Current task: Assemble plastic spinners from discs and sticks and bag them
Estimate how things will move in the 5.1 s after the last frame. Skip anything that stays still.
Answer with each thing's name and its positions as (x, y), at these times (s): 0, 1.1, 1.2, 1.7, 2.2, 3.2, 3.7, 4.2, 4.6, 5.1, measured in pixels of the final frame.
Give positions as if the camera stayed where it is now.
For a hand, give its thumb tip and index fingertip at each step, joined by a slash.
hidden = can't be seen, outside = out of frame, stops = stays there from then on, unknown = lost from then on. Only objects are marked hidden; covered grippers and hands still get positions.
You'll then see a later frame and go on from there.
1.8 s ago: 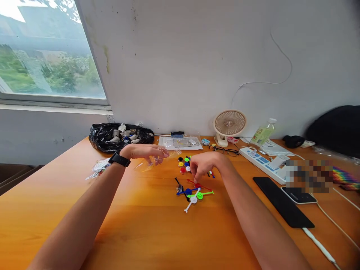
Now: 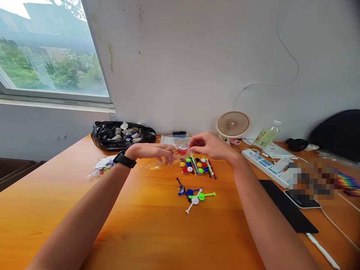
clear zip bag: (166, 156) (160, 156) (160, 156) (146, 149) (164, 150) (169, 152) (169, 152) (169, 153) (175, 158) (164, 168)
yellow spinner: (157, 166) (147, 163) (146, 162) hidden hidden (163, 166) hidden hidden hidden (161, 165)
red spinner: (182, 151) (158, 158) (156, 159) (150, 150) (162, 156) (167, 161) (170, 159) (172, 157) (170, 164) (154, 167)
black spinner: (182, 190) (182, 190) (182, 190) (182, 161) (193, 130) (184, 144) (175, 148) (170, 160) (175, 168) (166, 176)
right hand: (190, 150)/(190, 151) (184, 183)/(193, 180) (181, 189)/(190, 183) (180, 158)/(186, 157) (193, 125)/(196, 126) (188, 136)/(188, 134) (183, 142)/(182, 140) (184, 144)/(180, 138) (194, 137)/(192, 129) (197, 200)/(196, 191)

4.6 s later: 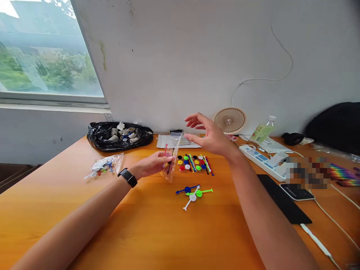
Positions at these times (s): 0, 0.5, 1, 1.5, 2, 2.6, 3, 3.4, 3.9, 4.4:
clear zip bag: (171, 156) (161, 167) (162, 167) (163, 170) (162, 170) (162, 169) (163, 170) (164, 168) (162, 170) (162, 171)
red spinner: (165, 163) (151, 166) (152, 168) (156, 172) (156, 172) (155, 170) (155, 171) (154, 168) (152, 164) (152, 165)
black spinner: (170, 167) (162, 175) (161, 171) (164, 173) hidden hidden hidden hidden hidden (160, 175)
blue spinner: (187, 190) (186, 189) (182, 140) (173, 155) (169, 164) (172, 162) (168, 170) (165, 169) (163, 177) (165, 179)
white spinner: (192, 197) (192, 197) (192, 197) (192, 197) (192, 197) (192, 197) (192, 197) (192, 197) (185, 200) (181, 139)
left hand: (172, 158)/(174, 160) (169, 169)/(164, 164) (171, 171)/(165, 166) (173, 175)/(168, 168) (173, 175)/(168, 168) (172, 174)/(167, 167) (172, 175)/(168, 168) (170, 173)/(165, 167) (166, 170)/(164, 164) (167, 172)/(165, 168)
right hand: (188, 135)/(186, 127) (193, 197)/(192, 188) (187, 141)/(188, 144) (177, 148)/(176, 154) (180, 150)/(179, 157) (181, 154)/(180, 156) (182, 145)/(177, 150) (196, 188)/(193, 186) (187, 202)/(184, 203) (183, 134)/(185, 132)

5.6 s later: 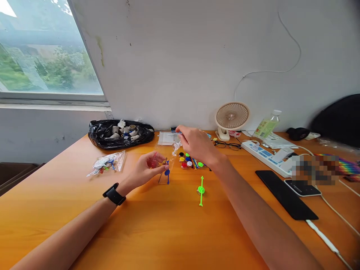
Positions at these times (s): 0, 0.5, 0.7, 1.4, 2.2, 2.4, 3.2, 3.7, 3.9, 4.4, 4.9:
clear zip bag: (163, 167) (159, 161) (161, 159) (157, 160) (159, 161) (160, 161) (164, 163) stops
black spinner: (162, 171) (161, 168) (161, 166) (160, 162) (161, 163) (163, 163) (166, 164) (166, 165) (166, 165) hidden hidden
white spinner: (177, 146) (173, 140) (174, 142) (167, 163) (167, 166) (169, 168) (173, 168) (173, 168) (173, 168) (174, 168) hidden
green spinner: (201, 190) (201, 190) (201, 190) (201, 190) (204, 190) (205, 190) (169, 135) (168, 144) (168, 146) (168, 152) (167, 154)
left hand: (169, 165)/(165, 161) (168, 165)/(164, 160) (169, 166)/(164, 159) (166, 161)/(160, 154) (170, 168)/(166, 158) (171, 169)/(167, 158) (176, 173)/(173, 166) stops
right hand: (182, 135)/(177, 134) (182, 130)/(179, 128) (183, 130)/(178, 127) (183, 143)/(186, 146) (201, 187)/(196, 180) (210, 196)/(205, 190) (164, 139)/(168, 142) (164, 145)/(170, 151) (162, 146)/(173, 154) (163, 145)/(169, 156) (164, 143)/(174, 157)

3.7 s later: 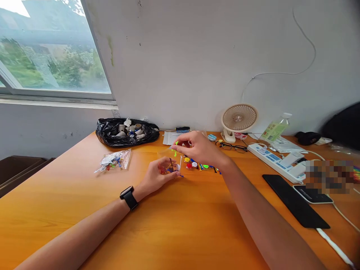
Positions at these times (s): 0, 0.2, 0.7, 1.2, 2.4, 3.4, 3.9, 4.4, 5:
clear zip bag: (170, 164) (170, 164) (171, 165) (171, 164) (171, 166) (171, 169) (174, 170) (184, 193) (189, 193)
black spinner: (172, 165) (172, 165) hidden hidden hidden hidden hidden (187, 197) (190, 198)
blue spinner: hidden hidden hidden hidden hidden hidden (181, 177) (191, 202) (195, 206)
white spinner: (178, 168) (179, 168) (179, 168) hidden hidden hidden (184, 172) (194, 195) (197, 198)
green spinner: (177, 145) (176, 146) (176, 153) (176, 154) (177, 160) (172, 171) (174, 172) (183, 188) (186, 191)
left hand: (182, 173)/(178, 164) (182, 173)/(178, 165) (181, 173)/(177, 165) (181, 172)/(177, 164) (178, 168)/(172, 150) (169, 165)/(166, 163) (179, 167)/(178, 161) (187, 176)/(187, 175) (184, 175)/(182, 166)
right hand: (172, 145)/(177, 152) (171, 146)/(180, 154) (172, 146)/(177, 156) (173, 143)/(182, 157) (173, 150)/(180, 162) (174, 163)/(180, 166) (180, 156)/(180, 154) (192, 175)/(192, 167) (194, 172)/(194, 168)

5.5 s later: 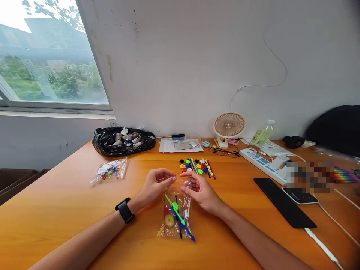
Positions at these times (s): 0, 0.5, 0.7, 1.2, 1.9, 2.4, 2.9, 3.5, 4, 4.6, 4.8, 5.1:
clear zip bag: (176, 211) (176, 215) (177, 212) (181, 203) (180, 194) (179, 191) (181, 193) (179, 197) (179, 198) (178, 195) stops
yellow spinner: (169, 221) (168, 220) (170, 216) (176, 215) (175, 203) (173, 201) (175, 202) (174, 207) (174, 207) (172, 204) (174, 202) (176, 202)
red spinner: (165, 212) (166, 211) (167, 210) (172, 206) (171, 196) (170, 192) (172, 195) (170, 199) (170, 199) (169, 195) (171, 195) (172, 195)
black spinner: (178, 218) (178, 220) (179, 216) (184, 211) (183, 198) (181, 195) (183, 197) (182, 202) (182, 202) (181, 198) (183, 198) (184, 197)
blue spinner: (182, 224) (182, 225) (183, 223) (187, 217) (187, 204) (184, 201) (186, 201) (185, 207) (185, 208) (183, 204) (185, 203) (188, 201)
white spinner: (186, 214) (185, 214) (187, 213) (191, 208) (190, 197) (188, 195) (190, 195) (189, 200) (188, 200) (187, 197) stops
green spinner: (175, 206) (175, 207) (177, 204) (181, 202) (179, 192) (178, 189) (179, 191) (178, 194) (178, 195) (177, 192) (178, 192) (180, 190)
left hand: (178, 178)/(176, 179) (180, 181)/(176, 181) (180, 182)/(178, 179) (177, 175)/(176, 176) (172, 174)/(172, 174) (172, 171)/(172, 170) (178, 177)/(177, 176) (178, 176)/(172, 183) (174, 176)/(171, 177) (173, 174)/(173, 175) (175, 176)/(175, 172) (174, 176)/(173, 175)
right hand: (180, 190)/(180, 178) (178, 185)/(181, 184) (187, 180)/(185, 184) (196, 175)/(192, 175) (191, 175)/(188, 172) (193, 173)/(189, 174) (189, 175)/(189, 167) (187, 178)/(189, 175) (190, 176)/(189, 174) (190, 175)/(188, 174) (189, 175)/(188, 172) (192, 174)/(190, 175)

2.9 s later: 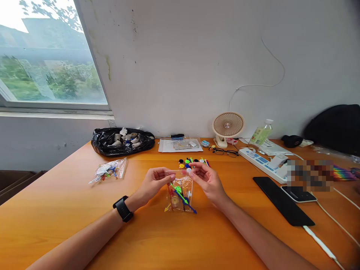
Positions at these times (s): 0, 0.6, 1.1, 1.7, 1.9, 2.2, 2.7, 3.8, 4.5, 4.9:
clear zip bag: (180, 192) (179, 196) (179, 197) (178, 194) (179, 193) (180, 194) (178, 192) (179, 196) (175, 203) (177, 199)
yellow spinner: (174, 201) (173, 206) (173, 206) (171, 203) (174, 202) (176, 201) (173, 199) (174, 202) (170, 209) (171, 205)
red spinner: (171, 194) (170, 198) (170, 198) (169, 195) (171, 195) (172, 194) (170, 193) (171, 195) (167, 200) (168, 196)
black spinner: (183, 197) (182, 201) (182, 201) (180, 197) (182, 197) (184, 196) (181, 194) (182, 197) (178, 207) (180, 202)
blue spinner: (186, 200) (184, 206) (184, 207) (182, 203) (185, 202) (187, 200) (184, 199) (185, 202) (182, 211) (183, 207)
white spinner: (189, 194) (188, 199) (188, 199) (186, 196) (188, 196) (188, 195) (187, 193) hidden (186, 203) (187, 200)
green spinner: (178, 190) (177, 193) (177, 194) (176, 192) (178, 191) (179, 189) (178, 189) (179, 191) (175, 197) (176, 194)
left hand: (177, 176)/(177, 175) (177, 175)/(171, 182) (173, 175)/(170, 177) (172, 174)/(172, 174) (174, 176)/(174, 172) (173, 175)/(172, 175) (174, 175)/(174, 170) (177, 179)/(175, 173) (180, 187)/(179, 190) (177, 182)/(172, 187)
right hand: (189, 174)/(189, 166) (187, 177)/(188, 174) (189, 176)/(188, 174) (189, 174)/(187, 173) (188, 174)/(187, 171) (191, 173)/(189, 174) (189, 175)/(187, 171) (185, 179)/(185, 182) (181, 183)/(187, 191) (184, 182)/(193, 190)

